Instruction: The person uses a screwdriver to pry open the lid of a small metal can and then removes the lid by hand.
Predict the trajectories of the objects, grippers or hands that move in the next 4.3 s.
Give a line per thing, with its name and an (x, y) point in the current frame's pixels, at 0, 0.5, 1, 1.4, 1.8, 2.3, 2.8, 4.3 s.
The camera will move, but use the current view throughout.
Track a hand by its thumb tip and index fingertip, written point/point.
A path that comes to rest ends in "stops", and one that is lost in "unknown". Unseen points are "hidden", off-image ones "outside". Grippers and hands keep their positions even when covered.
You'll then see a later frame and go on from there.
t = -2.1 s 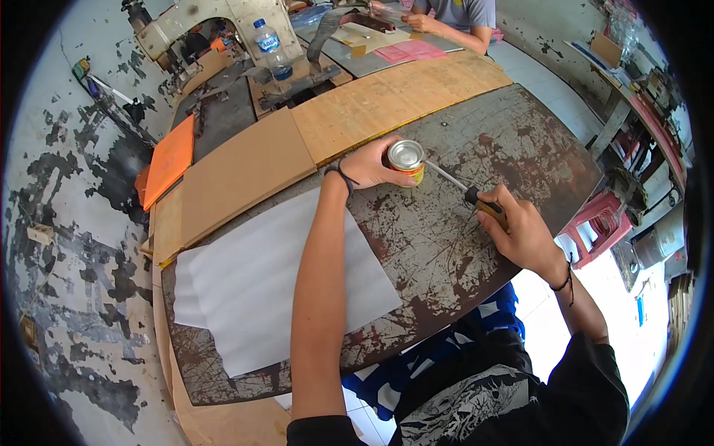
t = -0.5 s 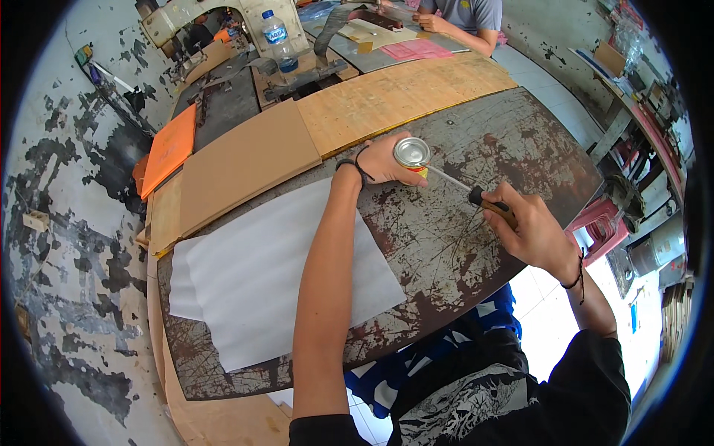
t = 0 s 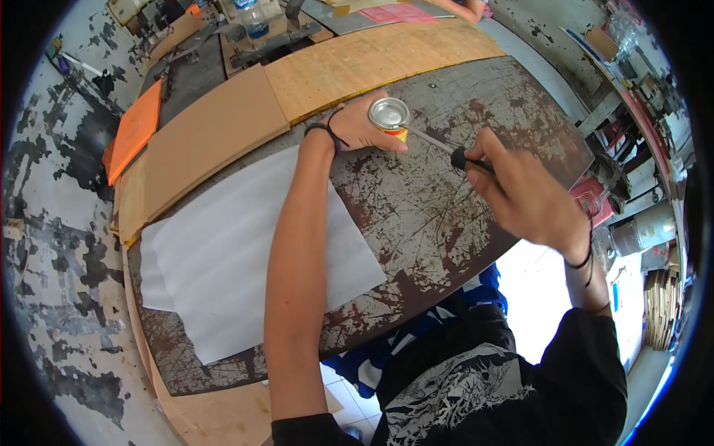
screwdriver with black and yellow handle: (456, 156) (445, 176) (456, 167) (450, 164) (444, 169) (454, 167) (458, 159) (464, 152)
left hand: (402, 150)/(393, 120) (401, 149)/(395, 118) (405, 151)/(403, 122) (398, 151)/(395, 121) (400, 148)/(397, 112) (400, 147)/(398, 114) (403, 145)/(401, 120) (410, 144)/(406, 108)
right hand: (477, 173)/(480, 155) (450, 203)/(462, 187) (470, 196)/(475, 180) (467, 186)/(473, 167) (452, 195)/(464, 180) (470, 193)/(474, 176) (474, 179)/(479, 161) (484, 170)/(484, 157)

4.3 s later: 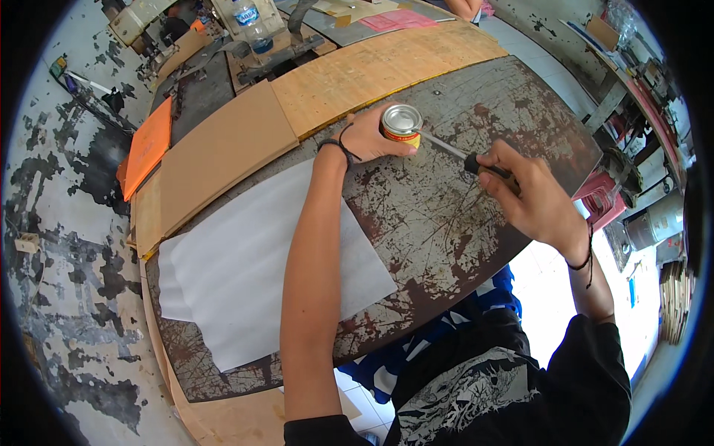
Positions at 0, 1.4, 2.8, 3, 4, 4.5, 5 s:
right hand: (489, 177)/(488, 164) (492, 166)/(491, 154) (485, 178)/(487, 169) (493, 162)/(494, 153) (485, 174)/(487, 166) (473, 181)/(482, 168) (481, 172)/(486, 165)

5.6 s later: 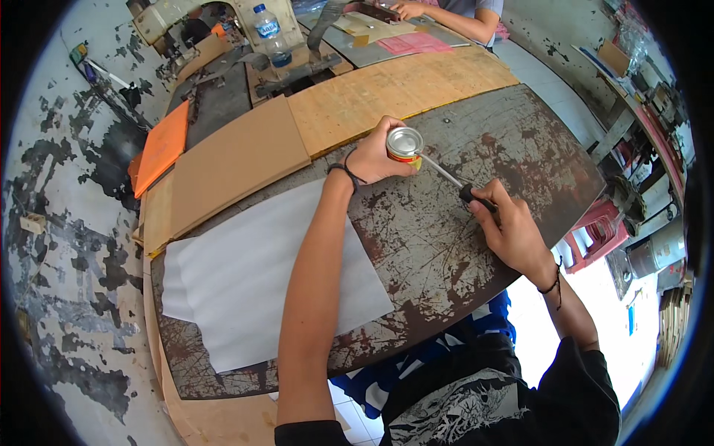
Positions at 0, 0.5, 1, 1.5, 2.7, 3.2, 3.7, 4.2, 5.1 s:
screwdriver with black and yellow handle: (464, 191) (465, 187) (470, 184) (481, 180) (464, 189) (471, 183) (461, 193) stops
left hand: (415, 172)/(405, 130) (415, 173)/(401, 133) (418, 167)/(404, 131) (411, 178)/(408, 133) (419, 170)/(406, 137) (424, 171)/(405, 135) (426, 169)/(404, 132) (431, 171)/(417, 138) (432, 168)/(414, 137)
right hand: (476, 209)/(482, 199) (477, 202)/(483, 193) (481, 202)/(485, 189) (495, 195)/(494, 185) (473, 206)/(481, 193) (485, 206)/(488, 190) (471, 215)/(481, 197) (474, 206)/(480, 190) (478, 208)/(484, 191)

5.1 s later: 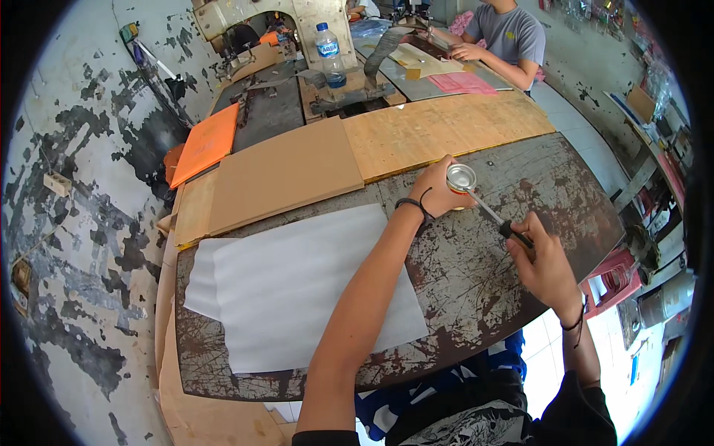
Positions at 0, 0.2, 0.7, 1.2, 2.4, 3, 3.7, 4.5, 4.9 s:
screwdriver with black and yellow handle: (503, 226) (500, 231) (503, 226) (497, 229) (500, 231) (516, 225) (479, 165) (484, 162) (484, 162)
right hand: (513, 245)/(519, 231) (504, 250)/(514, 237) (513, 244)/(519, 232) (503, 251)/(513, 237) (505, 250)/(514, 235) (522, 241)/(531, 224) (491, 175)/(489, 162) (452, 172)/(462, 169) (443, 165)/(452, 165)

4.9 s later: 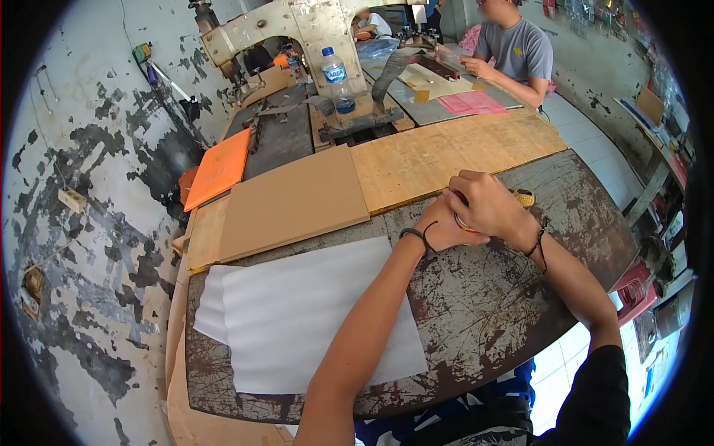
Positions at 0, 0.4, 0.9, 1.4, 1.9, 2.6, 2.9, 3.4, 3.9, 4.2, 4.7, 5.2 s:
screwdriver with black and yellow handle: (495, 193) (495, 193) (495, 193) (495, 193) (495, 193) (495, 193) (495, 193) (495, 193) (495, 193) (495, 193) (490, 194) (501, 171)
left hand: (483, 242)/(476, 213) (486, 245)/(478, 211) (490, 240)/(481, 207) (489, 242)/(480, 207) (492, 241)/(482, 212) (488, 243)/(482, 213) (486, 241)/(477, 211) (487, 243)/(483, 207) (487, 241)/(479, 211) (486, 239)/(477, 209) (485, 242)/(474, 202) (480, 232)/(479, 196)
right hand: (450, 197)/(460, 195) (452, 200)/(460, 198) (448, 183)/(465, 195) (454, 190)/(465, 197) (458, 191)/(469, 197) (453, 188)/(467, 194) (470, 196)/(470, 193) (481, 228)/(470, 196) (484, 227)/(470, 193) (482, 224)/(471, 195) (505, 209)/(505, 189) (519, 181)/(520, 169)

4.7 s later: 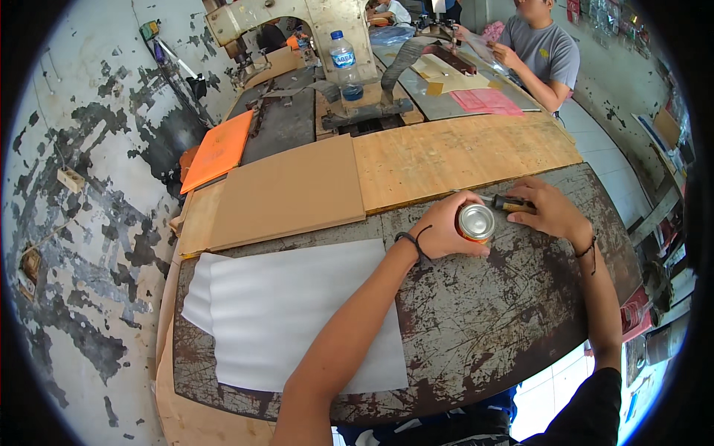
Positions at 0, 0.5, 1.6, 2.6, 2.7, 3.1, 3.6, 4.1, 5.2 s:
small metal can with yellow-red label: (475, 224) (472, 219) (475, 228) (476, 249) (474, 248) (474, 248) (475, 248) hidden hidden
screwdriver with black and yellow handle: (499, 202) (513, 178) (513, 181) (505, 185) (505, 185) (505, 188) (504, 189) (502, 194) (501, 195)
left hand: (487, 254)/(481, 208) (483, 242)/(487, 203) (486, 220)/(473, 219) (494, 253)/(482, 224) (492, 255)/(478, 223) (490, 256)/(474, 221) (484, 249)/(470, 226) (484, 254)/(475, 234) (473, 249)/(476, 231)
right hand: (513, 219)/(514, 197) (531, 191)/(533, 177) (526, 191)/(529, 175) (522, 191)/(524, 178) (523, 191)/(524, 178) (522, 194)/(525, 180) (521, 197)/(524, 182) (521, 204)/(522, 187) (519, 207)/(520, 191)

